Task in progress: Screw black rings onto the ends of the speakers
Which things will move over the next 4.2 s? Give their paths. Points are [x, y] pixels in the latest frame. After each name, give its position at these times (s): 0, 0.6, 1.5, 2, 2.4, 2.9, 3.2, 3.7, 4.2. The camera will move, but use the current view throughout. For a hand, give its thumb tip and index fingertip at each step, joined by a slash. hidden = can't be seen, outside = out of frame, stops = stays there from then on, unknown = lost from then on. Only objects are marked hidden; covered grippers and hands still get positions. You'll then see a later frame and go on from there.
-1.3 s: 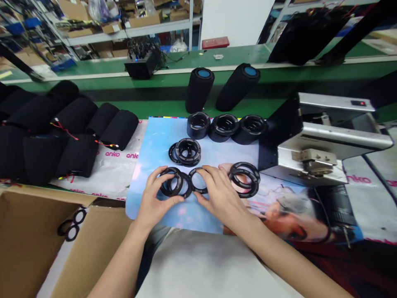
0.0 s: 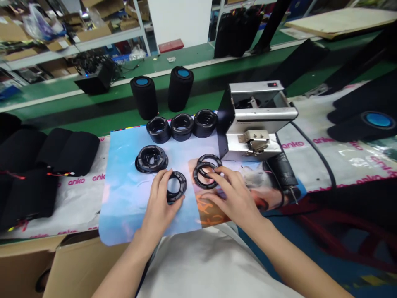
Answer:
small bunch of black rings: [174, 186] [197, 173] [211, 165] [210, 150] stops
small pile of black rings: [207, 171] [210, 163] [210, 169] hidden hidden hidden hidden hidden hidden
stack of black rings: [151, 158] [151, 158] [151, 158] [151, 158] [151, 162] [168, 152] [159, 162] [148, 167] [158, 161]
black plastic ring: hidden hidden hidden hidden [141, 166] [121, 161] [112, 169] [138, 167] [152, 160]
left hand: [178, 193]/[173, 172] [199, 182]/[196, 155] [214, 182]/[198, 142] [210, 167]/[195, 139] [154, 177]/[128, 157] [120, 167]/[127, 164] [94, 173]/[111, 170] [126, 160]/[142, 154] [136, 164]/[140, 155]
right hand: [204, 191]/[208, 174] [214, 177]/[215, 167] [218, 177]/[221, 175] [214, 180]/[216, 179] [152, 181]/[146, 152] [158, 165]/[157, 140] [156, 174]/[147, 150] [144, 190]/[133, 156] [155, 176]/[152, 143]

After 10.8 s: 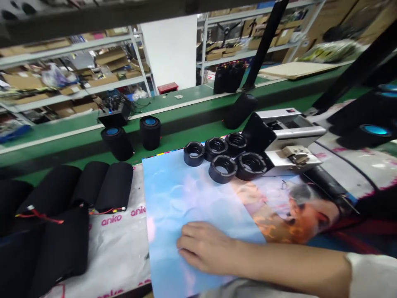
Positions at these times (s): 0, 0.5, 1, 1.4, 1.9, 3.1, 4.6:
stack of black rings: hidden [137, 193] [174, 161] [179, 162] [178, 161] [175, 167] [169, 168]
stack of black rings: hidden [169, 219] [192, 178] [199, 177] [202, 180] [193, 186] [199, 181]
right hand: [179, 252]/[184, 251] [214, 282]/[208, 279] [236, 270]/[237, 278] [235, 274]/[235, 279] [197, 189]/[189, 182] [193, 193]/[192, 187] [199, 189]/[195, 181]

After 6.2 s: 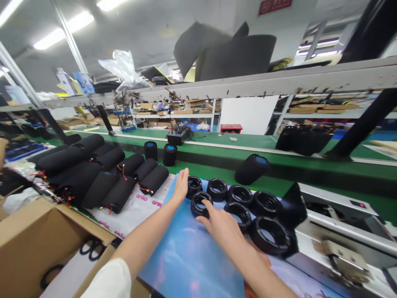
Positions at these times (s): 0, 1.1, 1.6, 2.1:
black speaker with blue end: [151, 151] [147, 142] [182, 238] [218, 255]
left hand: [187, 168]/[190, 172] [150, 135]/[135, 123] [183, 253]/[170, 192] outside/[213, 219]
right hand: [201, 218]/[203, 203] [199, 233]/[203, 211] [198, 284]/[204, 227] [211, 275]/[214, 227]

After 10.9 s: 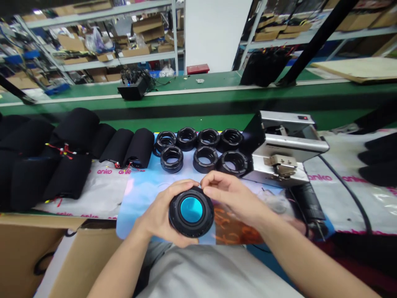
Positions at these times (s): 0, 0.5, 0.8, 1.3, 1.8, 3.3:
black speaker with blue end: [192, 213] [189, 208] [187, 209] [181, 205] [181, 212] [191, 193]
black plastic ring: hidden hidden hidden [237, 158] [236, 160] [228, 205]
left hand: [197, 252]/[191, 186] [196, 251]/[189, 181] [199, 249]/[190, 182] [196, 244]/[185, 178] [196, 253]/[180, 181] [208, 229]/[191, 171]
right hand: [199, 189]/[203, 191] [204, 227]/[208, 193] [199, 229]/[207, 194] [213, 205]/[214, 181] [234, 179]/[229, 171] [226, 226]/[223, 189]

